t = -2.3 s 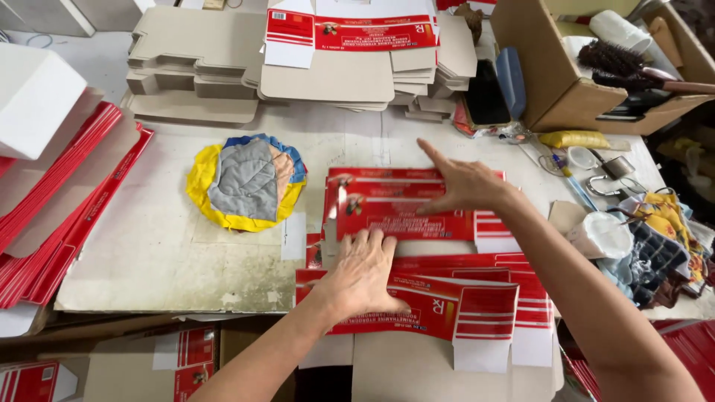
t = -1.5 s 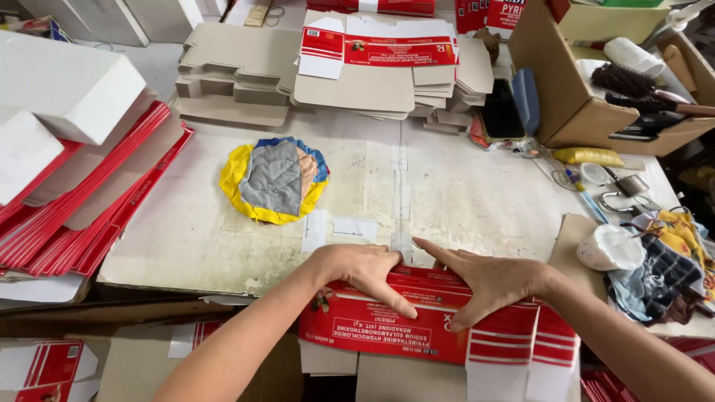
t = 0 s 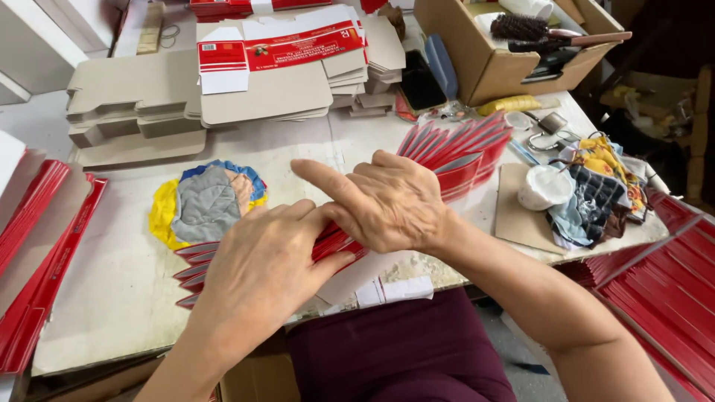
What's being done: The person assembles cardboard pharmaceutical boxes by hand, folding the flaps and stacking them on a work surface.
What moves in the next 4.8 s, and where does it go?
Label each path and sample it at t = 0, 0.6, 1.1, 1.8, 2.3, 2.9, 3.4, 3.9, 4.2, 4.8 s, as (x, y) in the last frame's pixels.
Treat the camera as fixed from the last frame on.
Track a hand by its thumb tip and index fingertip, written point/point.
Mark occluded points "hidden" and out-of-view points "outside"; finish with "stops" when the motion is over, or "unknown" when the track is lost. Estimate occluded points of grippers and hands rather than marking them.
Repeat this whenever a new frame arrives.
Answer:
bundle of flattened red cartons: (341, 229) (303, 213) (276, 216) (279, 204) (265, 207) (280, 199) (363, 199) (396, 212) (390, 208) (383, 218)
round yellow, grey and blue cloth rag: (208, 203) (208, 203) (208, 203) (208, 203) (208, 203) (208, 203) (208, 203) (204, 205) (190, 213) (251, 194)
left hand: (349, 260)/(324, 229) (301, 264)/(258, 186) (282, 243)/(272, 188) (253, 276)/(224, 185) (191, 293)/(143, 206) (222, 261)/(119, 208) (281, 271)/(218, 224) (246, 200)/(246, 187) (192, 217)/(184, 192) (287, 220)/(291, 189)
right hand: (327, 204)/(304, 151) (484, 56)/(482, 13) (401, 196)/(369, 63) (359, 219)/(322, 128) (366, 220)/(338, 101) (377, 200)/(346, 103) (456, 186)/(439, 106) (481, 210)/(466, 114) (470, 213)/(455, 123) (457, 221)/(439, 136)

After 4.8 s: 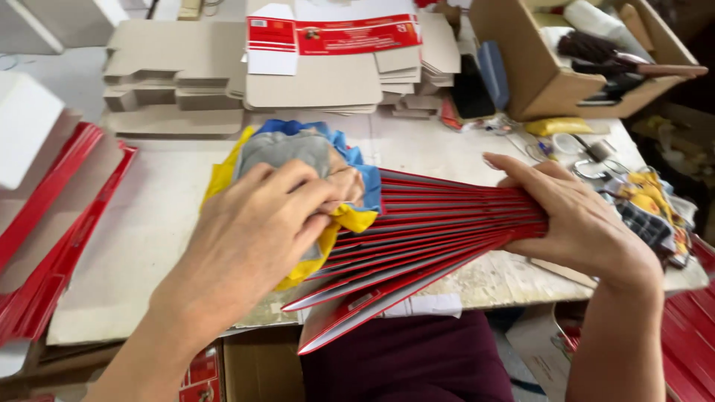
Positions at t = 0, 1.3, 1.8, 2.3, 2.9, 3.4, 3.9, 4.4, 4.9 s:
bundle of flattened red cartons: (419, 229) (399, 224) (409, 239) (411, 220) (405, 220) (425, 199) (401, 206) (407, 204) (409, 198)
round yellow, grey and blue cloth rag: (293, 190) (215, 225) (294, 200) (247, 188) (263, 198) (288, 219) (184, 264) (257, 202) (167, 251)
left hand: (328, 224)/(337, 190) (221, 213)/(230, 190) (306, 227)/(320, 200) (239, 203)/(234, 179) (243, 234)/(252, 207) (344, 256)/(353, 212) (178, 273)/(188, 242) (284, 269)/(315, 235) (151, 221)/(147, 187)
right hand: (500, 244)/(497, 151) (494, 240)/(498, 148) (507, 240)/(495, 149) (504, 231)/(494, 139) (497, 229)/(492, 137) (487, 226)/(493, 128) (492, 227)/(493, 131) (495, 229)/(493, 131) (496, 221)/(496, 128)

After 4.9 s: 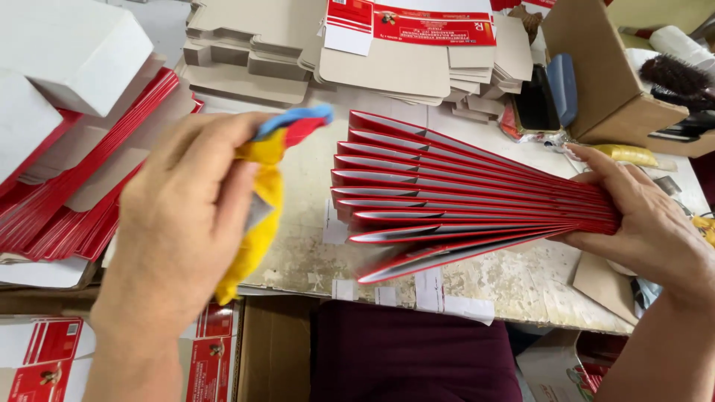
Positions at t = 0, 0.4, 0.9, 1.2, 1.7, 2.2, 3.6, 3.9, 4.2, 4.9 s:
bundle of flattened red cartons: (469, 199) (464, 194) (460, 196) (457, 186) (464, 190) (464, 196) (459, 215) (452, 229) (439, 223) (446, 214)
round yellow, grey and blue cloth rag: (264, 195) (366, 180) (280, 210) (250, 165) (243, 171) stops
left hand: (259, 164)/(262, 133) (384, 203)/(400, 178) (289, 185)/(305, 168) (276, 184)/(276, 155) (349, 269)/(340, 237) (333, 257)/(305, 197) (327, 221)/(326, 153) (368, 352)/(309, 182) (356, 258)/(307, 173) (378, 258)/(321, 153)
right hand: (558, 238)/(579, 144) (553, 240)/(577, 145) (555, 238)/(578, 146) (546, 237)/(575, 142) (551, 236)/(576, 139) (552, 237)/(580, 137) (554, 245)/(577, 145) (552, 245)/(575, 146) (541, 262)/(572, 148) (544, 261)/(607, 157)

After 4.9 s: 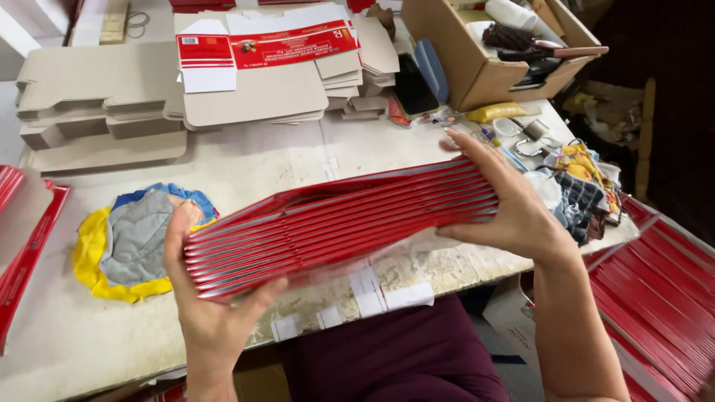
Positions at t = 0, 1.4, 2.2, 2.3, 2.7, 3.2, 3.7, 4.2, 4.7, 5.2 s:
bundle of flattened red cartons: (341, 229) (365, 224) (369, 213) (369, 211) (363, 214) (359, 210) (373, 203) (410, 229) (396, 226) (398, 228)
round yellow, grey and blue cloth rag: (142, 240) (139, 236) (275, 187) (272, 183) (265, 173) (170, 238) (221, 186) stops
left hand: (287, 298)/(189, 213) (176, 245)/(169, 233) (277, 227)/(269, 208) (272, 217)/(268, 204) (267, 186)/(268, 180) (173, 190)/(180, 172) (382, 239)/(359, 135) (390, 257)/(388, 207) (380, 256)/(365, 202) (382, 254)/(370, 210)
right hand: (445, 237)/(460, 130) (393, 257)/(367, 138) (395, 253)/(371, 139) (396, 253)/(372, 139) (391, 256)/(367, 137) (393, 238)/(381, 127) (391, 235)/(396, 113) (418, 259)/(425, 145) (424, 254)/(416, 143) (416, 266)/(402, 149)

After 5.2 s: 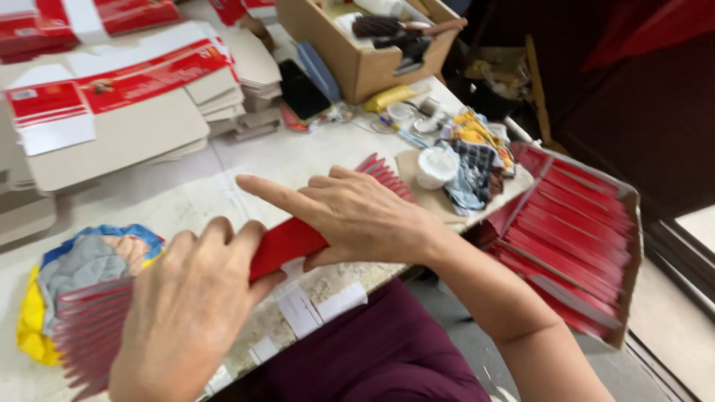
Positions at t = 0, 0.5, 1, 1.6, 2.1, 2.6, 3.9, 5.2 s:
bundle of flattened red cartons: (279, 248) (276, 239) (270, 244) (258, 256) (249, 259) (252, 261) (256, 253) (250, 256)
left hand: (275, 277)/(250, 238) (268, 270)/(248, 228) (191, 346)/(139, 261) (343, 279)/(335, 187) (338, 283)/(359, 199) (326, 287)/(361, 217) (336, 298)/(364, 219) (340, 299)/(365, 215)
right hand: (309, 278)/(246, 175) (371, 248)/(336, 132) (364, 236)/(379, 114) (399, 282)/(433, 153) (420, 211)/(416, 199) (406, 222)/(399, 210) (406, 217)/(395, 211) (410, 229)/(407, 198)

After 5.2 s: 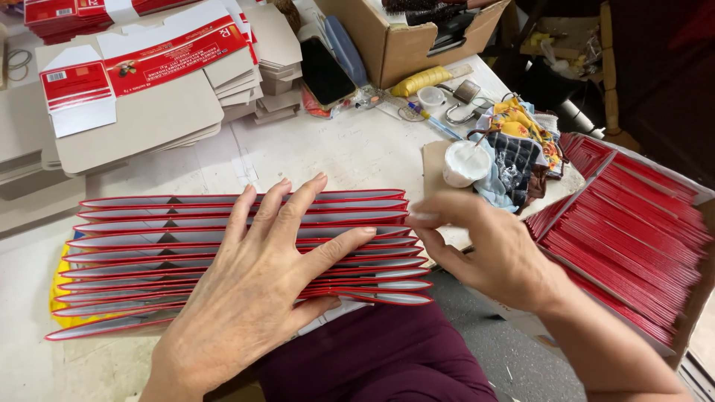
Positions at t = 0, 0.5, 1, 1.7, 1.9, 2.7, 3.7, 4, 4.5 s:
bundle of flattened red cartons: (244, 259) (242, 256) (242, 257) (251, 286) (254, 286) (262, 254) (247, 249) (235, 251) (244, 247)
left hand: (340, 308)/(371, 224) (337, 308)/(368, 222) (340, 307)/(371, 227) (328, 341)/(371, 261) (330, 344)/(374, 261) (350, 311)/(379, 223) (353, 306)/(365, 221) stops
right hand: (427, 236)/(426, 202) (435, 212)/(435, 176) (409, 249)/(386, 220) (519, 230)/(526, 204) (496, 223)/(502, 190) (445, 222)/(418, 206) (423, 214)/(430, 163) (411, 213)/(388, 174) (444, 219)/(463, 147)

